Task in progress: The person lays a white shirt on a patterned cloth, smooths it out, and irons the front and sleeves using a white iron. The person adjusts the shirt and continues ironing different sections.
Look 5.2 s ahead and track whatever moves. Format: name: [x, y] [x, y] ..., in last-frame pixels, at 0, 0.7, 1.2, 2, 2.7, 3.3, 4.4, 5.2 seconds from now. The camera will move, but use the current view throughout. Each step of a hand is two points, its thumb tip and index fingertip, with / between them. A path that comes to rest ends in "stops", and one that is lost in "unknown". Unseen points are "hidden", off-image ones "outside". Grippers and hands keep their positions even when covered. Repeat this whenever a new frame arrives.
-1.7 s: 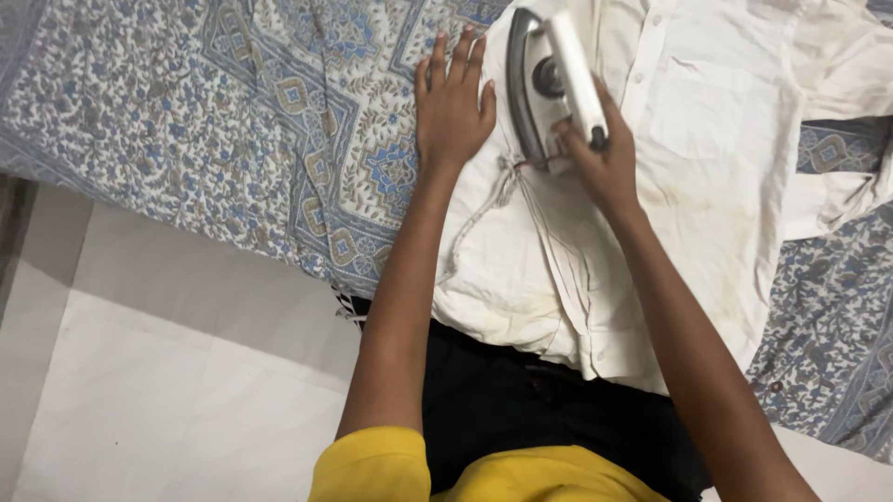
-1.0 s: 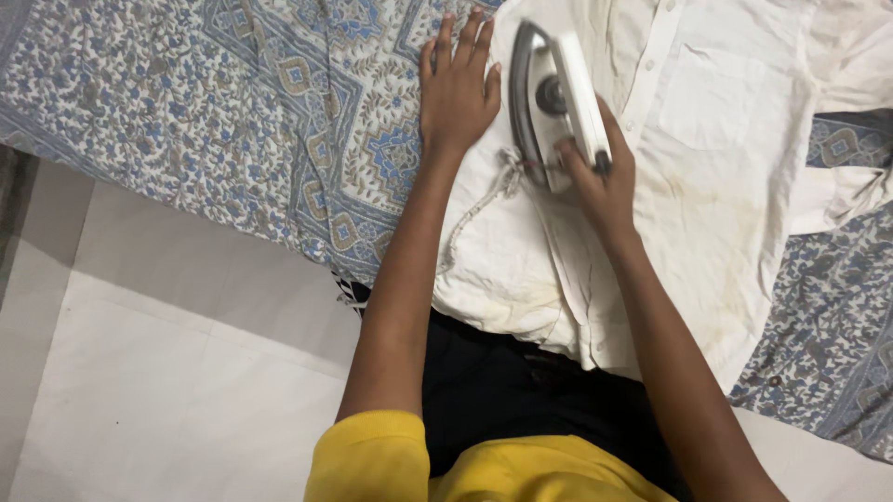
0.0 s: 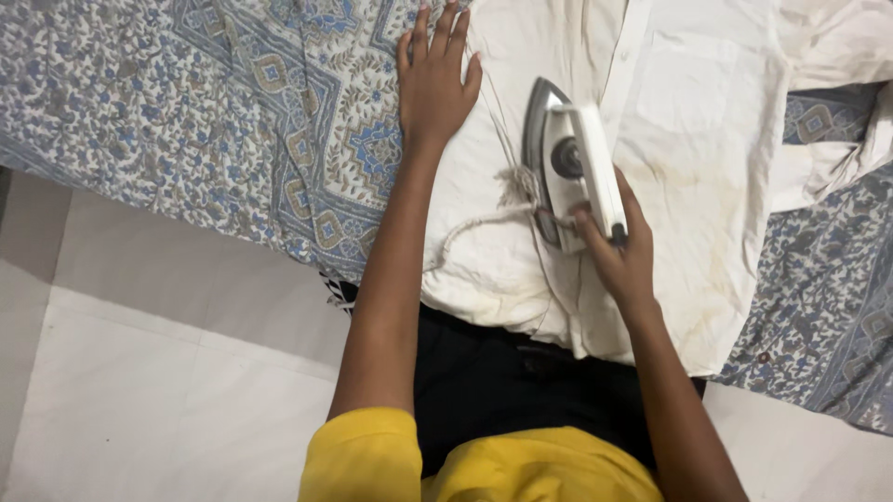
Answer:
white clothes iron: [571, 165] [569, 178] [562, 183] [572, 115] [573, 162] [574, 225] [565, 262] [535, 178]
left hand: [473, 56]/[462, 10] [475, 59]/[464, 14] [508, 92]/[517, 50] [482, 61]/[499, 40] [506, 182]/[511, 138] [503, 271]/[515, 238] [508, 295]/[518, 286] [476, 259]/[482, 252]
right hand: [582, 209]/[611, 159] [584, 232]/[609, 187] [577, 234]/[600, 188] [577, 158]/[612, 109] [582, 207]/[612, 165] [582, 262]/[612, 225] [571, 300]/[602, 266] [549, 211]/[571, 164]

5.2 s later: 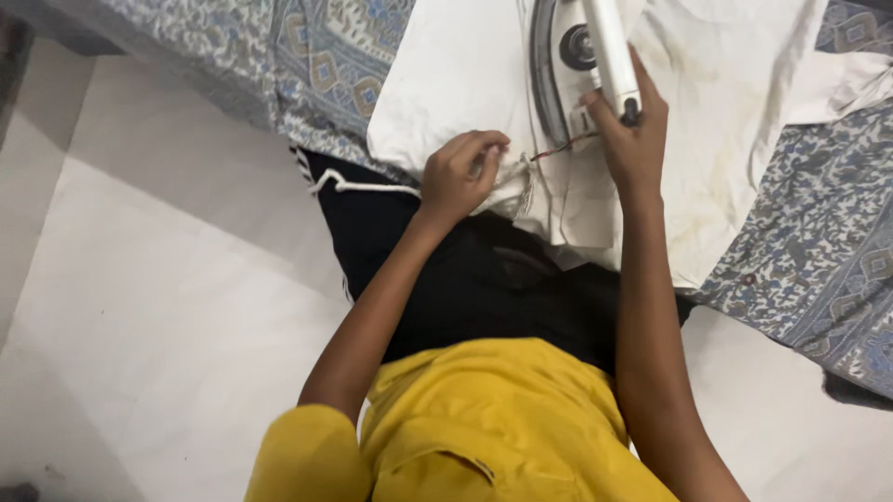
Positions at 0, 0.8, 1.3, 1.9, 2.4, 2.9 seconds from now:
white clothes iron: [580, 59] [581, 65] outside outside [593, 106] [589, 169]
left hand: [500, 150]/[508, 143] [517, 110]/[524, 60] [517, 103]/[527, 63] [518, 109]/[528, 73] [516, 121]/[531, 83] [516, 124]/[522, 88]
right hand: [590, 100]/[625, 45] [592, 112]/[627, 62] [580, 37]/outside [607, 38]/outside [598, 158]/[638, 111] [595, 222]/[631, 176]

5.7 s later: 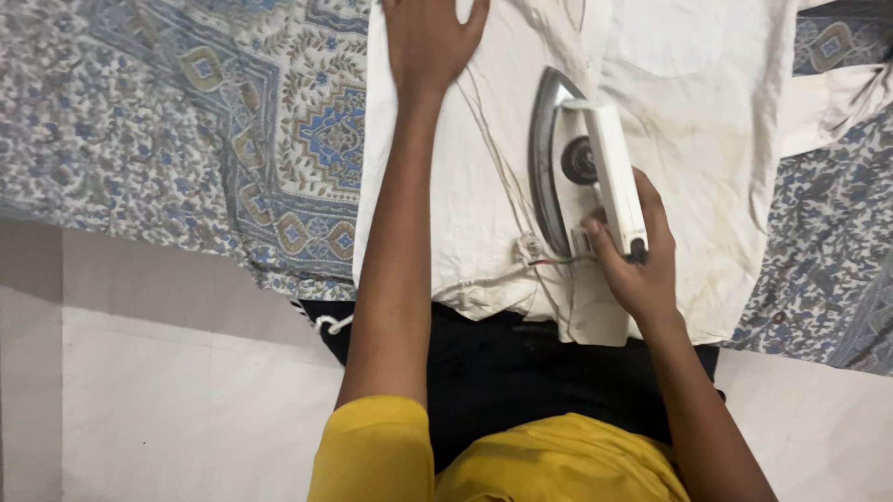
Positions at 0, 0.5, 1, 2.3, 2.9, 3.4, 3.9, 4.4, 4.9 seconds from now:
white clothes iron: [582, 167] [548, 84] [535, 58] [528, 57] [550, 183] [829, 292] outside outside outside
right hand: [590, 219]/[626, 162] [546, 145]/[586, 70] [530, 85]/[562, 2] [530, 83]/[576, 2] [559, 215]/[592, 152] [805, 317]/[869, 280] outside [846, 42]/outside unknown

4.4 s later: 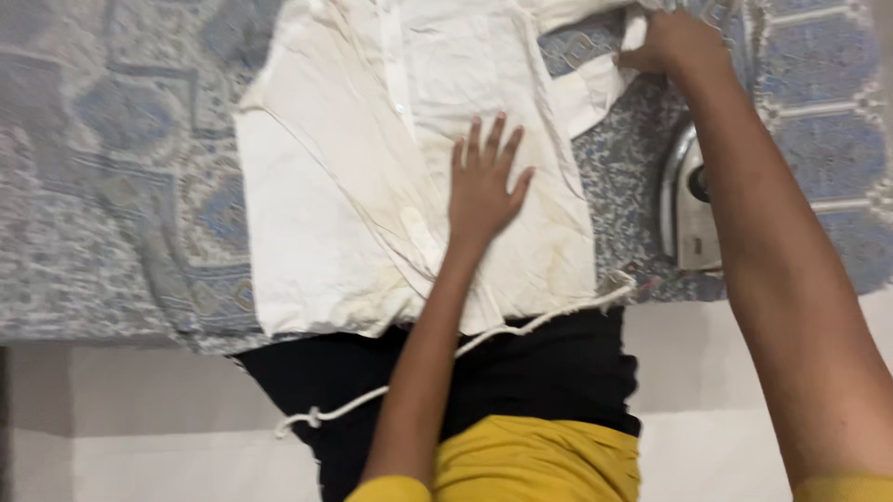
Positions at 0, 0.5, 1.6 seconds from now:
white button-up shirt: [416, 151] [416, 151] [414, 181]
left hand: [528, 170]/[517, 128] [524, 160]/[512, 132] [478, 186]/[469, 163]

